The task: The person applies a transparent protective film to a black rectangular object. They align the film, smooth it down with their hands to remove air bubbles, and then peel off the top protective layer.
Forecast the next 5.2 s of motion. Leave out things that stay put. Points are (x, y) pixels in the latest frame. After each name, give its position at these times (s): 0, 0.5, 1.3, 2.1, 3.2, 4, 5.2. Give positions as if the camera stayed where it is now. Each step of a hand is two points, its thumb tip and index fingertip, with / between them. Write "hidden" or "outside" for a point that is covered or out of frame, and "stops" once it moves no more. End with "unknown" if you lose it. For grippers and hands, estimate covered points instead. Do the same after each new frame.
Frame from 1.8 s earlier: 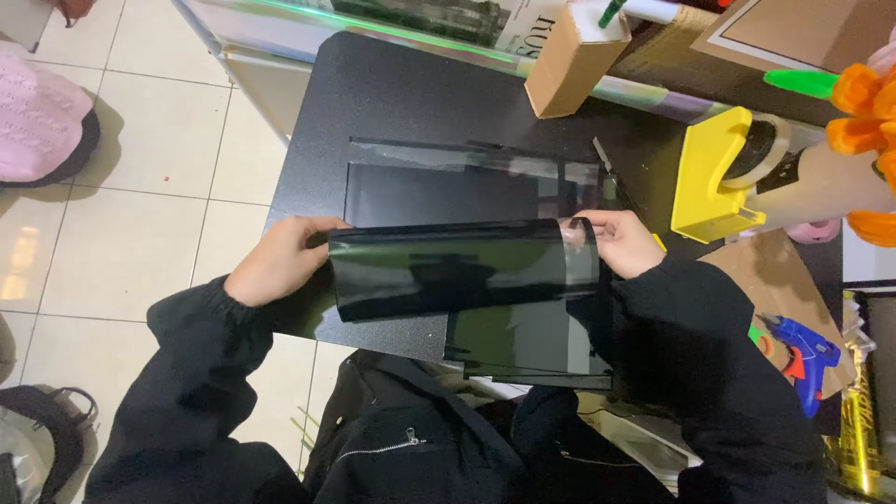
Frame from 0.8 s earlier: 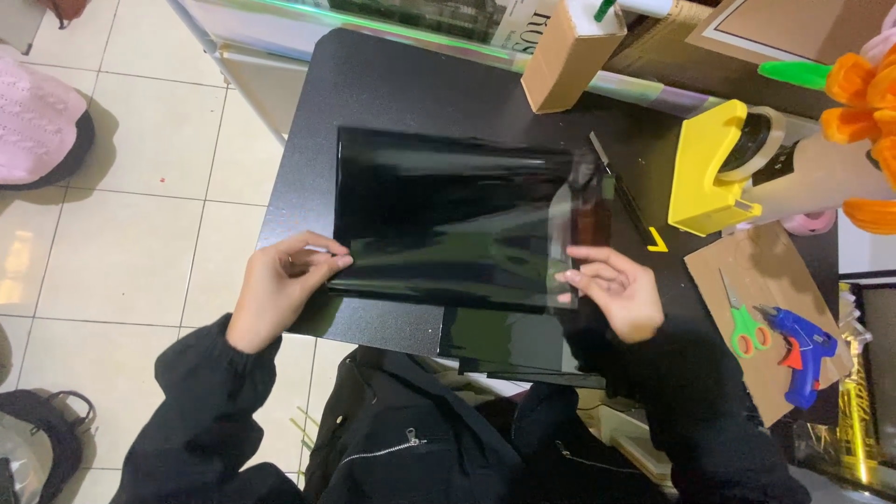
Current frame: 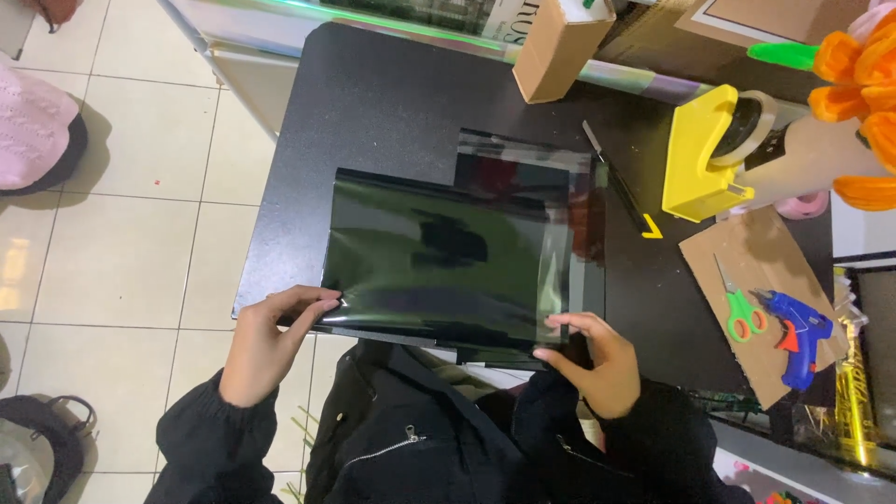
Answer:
glossy black film sheet with clear border: (448, 259) (457, 254) (477, 295) (466, 223) (488, 260) (500, 271) (513, 289)
left hand: (329, 305)/(338, 300) (335, 317)/(337, 277) (301, 275)/(273, 284) (367, 160)/(363, 153) (519, 193)/(511, 195) (466, 206)/(463, 207) (476, 196)/(500, 187)
right hand: (538, 353)/(548, 323) (568, 317)/(571, 306) (696, 234)/(712, 229) (575, 170)/(577, 161) (590, 191)/(594, 138) (575, 214)/(605, 158) (582, 225)/(612, 181)

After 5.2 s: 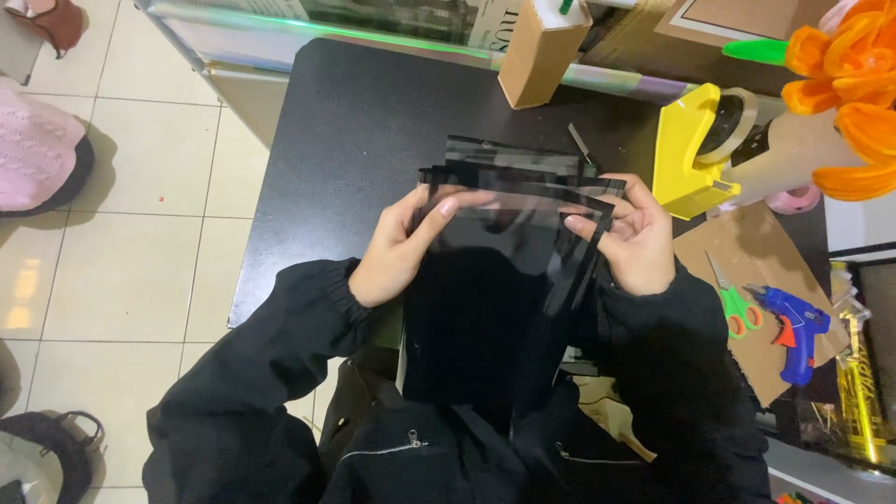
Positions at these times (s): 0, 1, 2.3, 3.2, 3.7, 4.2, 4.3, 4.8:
left hand: (453, 195)/(478, 186) (452, 193)/(468, 184) (445, 197)/(459, 191) (420, 199)/(461, 194) (413, 194)/(450, 186) (426, 202)/(462, 195) (427, 206)/(463, 198) (435, 201)/(471, 190)
right hand: (565, 223)/(593, 178) (578, 221)/(652, 189) (601, 200)/(606, 190) (620, 199)/(626, 196) (633, 201)/(623, 187) (577, 235)/(588, 184) (583, 229)/(588, 205) (570, 220)/(585, 202)

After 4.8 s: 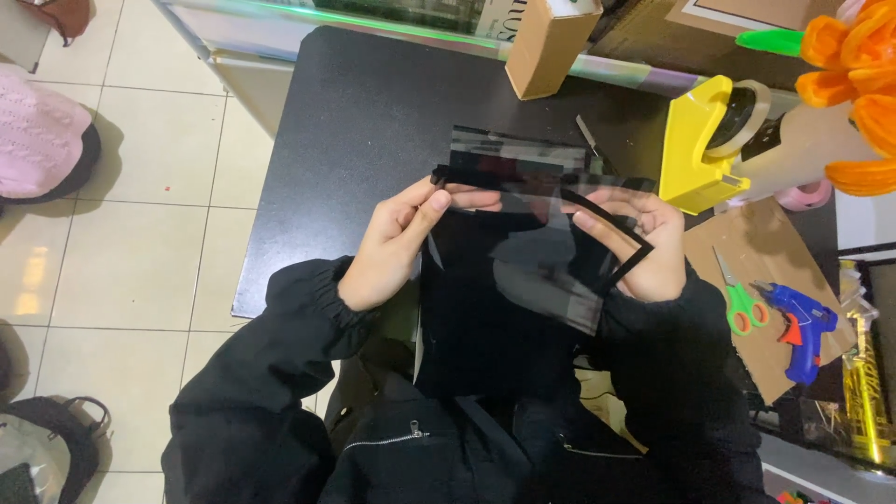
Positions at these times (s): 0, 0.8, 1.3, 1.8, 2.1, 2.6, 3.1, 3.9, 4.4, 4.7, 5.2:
left hand: (439, 190)/(476, 180) (457, 181)/(490, 169) (450, 173)/(477, 168) (434, 172)/(464, 171) (426, 173)/(459, 170) (419, 167)/(450, 162) (432, 169)/(448, 164) (439, 172)/(451, 168) (441, 183)/(453, 176) (445, 181)/(456, 169) (451, 176)/(463, 165)
right hand: (575, 212)/(591, 194) (573, 205)/(594, 183) (566, 202)/(591, 169) (599, 215)/(610, 187) (588, 205)/(600, 187) (607, 190)/(616, 174) (615, 178)/(618, 173) (626, 177)/(641, 165) (598, 201)/(631, 158) (596, 192)/(622, 156) (593, 194)/(623, 157)

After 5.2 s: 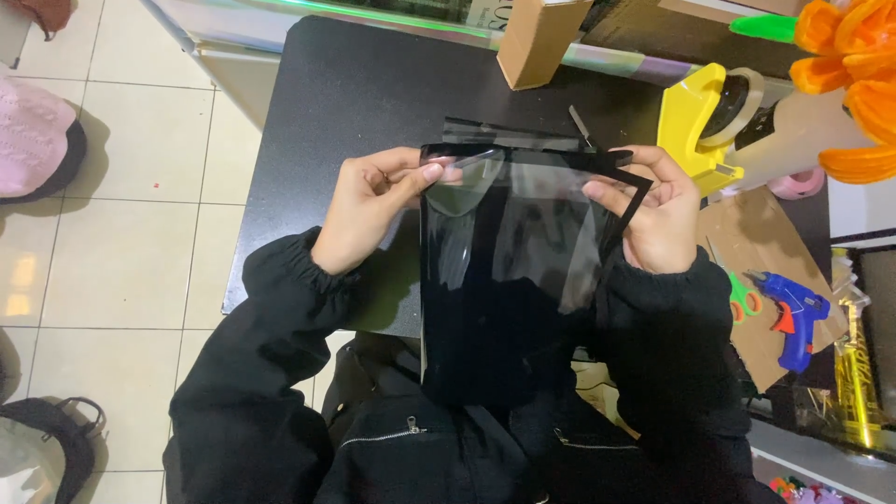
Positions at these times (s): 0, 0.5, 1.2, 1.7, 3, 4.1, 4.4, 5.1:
left hand: (440, 169)/(453, 158) (436, 171)/(448, 161) (442, 168)/(456, 158) (436, 167)/(449, 159) (424, 157)/(440, 152) (428, 162)/(446, 159) (429, 167)/(447, 161) (446, 179)/(463, 168)
right hand: (585, 186)/(616, 148) (596, 184)/(650, 157) (593, 184)/(647, 149) (590, 186)/(641, 150) (610, 166)/(625, 159) (642, 177)/(613, 143) (609, 210)/(580, 145) (571, 195)/(593, 152)

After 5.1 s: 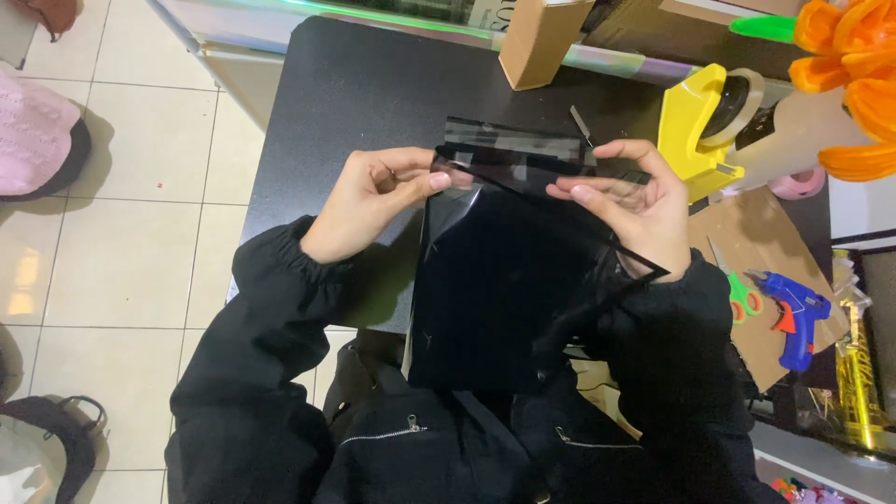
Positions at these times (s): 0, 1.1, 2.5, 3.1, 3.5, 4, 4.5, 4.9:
glossy black film sheet with clear border: (511, 276) (490, 233) (487, 240) (492, 245) (481, 245) stops
left hand: (448, 174)/(465, 164) (410, 105)/(404, 86) (424, 125)/(424, 112) (423, 125)/(434, 121) (432, 126)/(438, 116) (427, 122)/(432, 114) (411, 121)/(418, 116) (402, 120)/(410, 114)
right hand: (572, 192)/(594, 149) (546, 120)/(568, 76) (533, 134)/(563, 94) (568, 134)/(619, 99) (574, 135)/(619, 102) (568, 138)/(614, 100) (613, 134)/(625, 123) (582, 158)/(632, 121)

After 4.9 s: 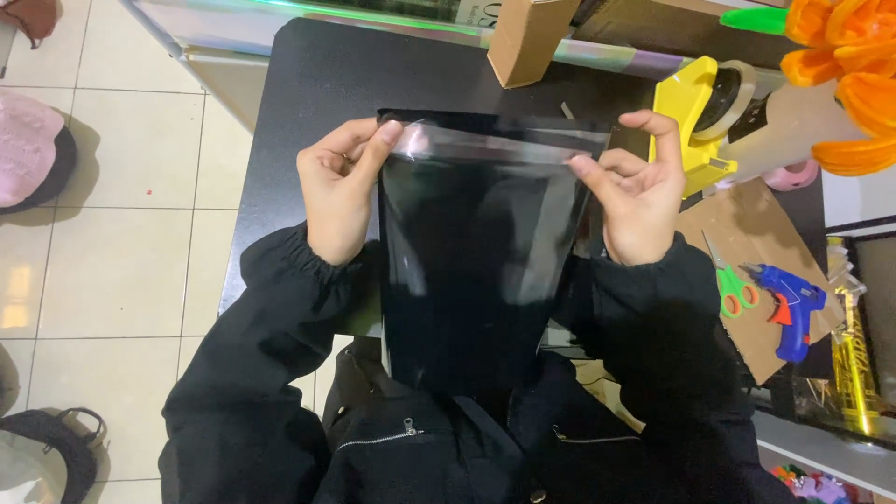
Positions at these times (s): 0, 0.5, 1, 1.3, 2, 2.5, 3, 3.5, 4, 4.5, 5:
glossy black film sheet with clear border: (479, 252) (484, 255) (485, 260) (483, 261) (492, 268) (489, 284) (471, 280) (465, 275) (458, 266) (465, 265) (473, 267)
left hand: (389, 128)/(397, 121) (385, 134)/(396, 125) (395, 141)/(398, 127) (399, 137)/(400, 126) (405, 155)/(412, 149) (466, 182)/(474, 171) (450, 173)/(452, 155) (435, 159)/(442, 147) (405, 140)/(408, 129) (392, 138)/(395, 131) (381, 145)/(385, 137)
right hand: (575, 160)/(624, 122) (606, 141)/(595, 157) (613, 155)/(625, 145) (614, 154)/(630, 143) (610, 173)/(604, 103) (519, 192)/(488, 156) (464, 151)/(458, 147) (494, 146)/(480, 135) (544, 225)/(570, 199) (563, 170)/(580, 161) (592, 157)/(604, 146)

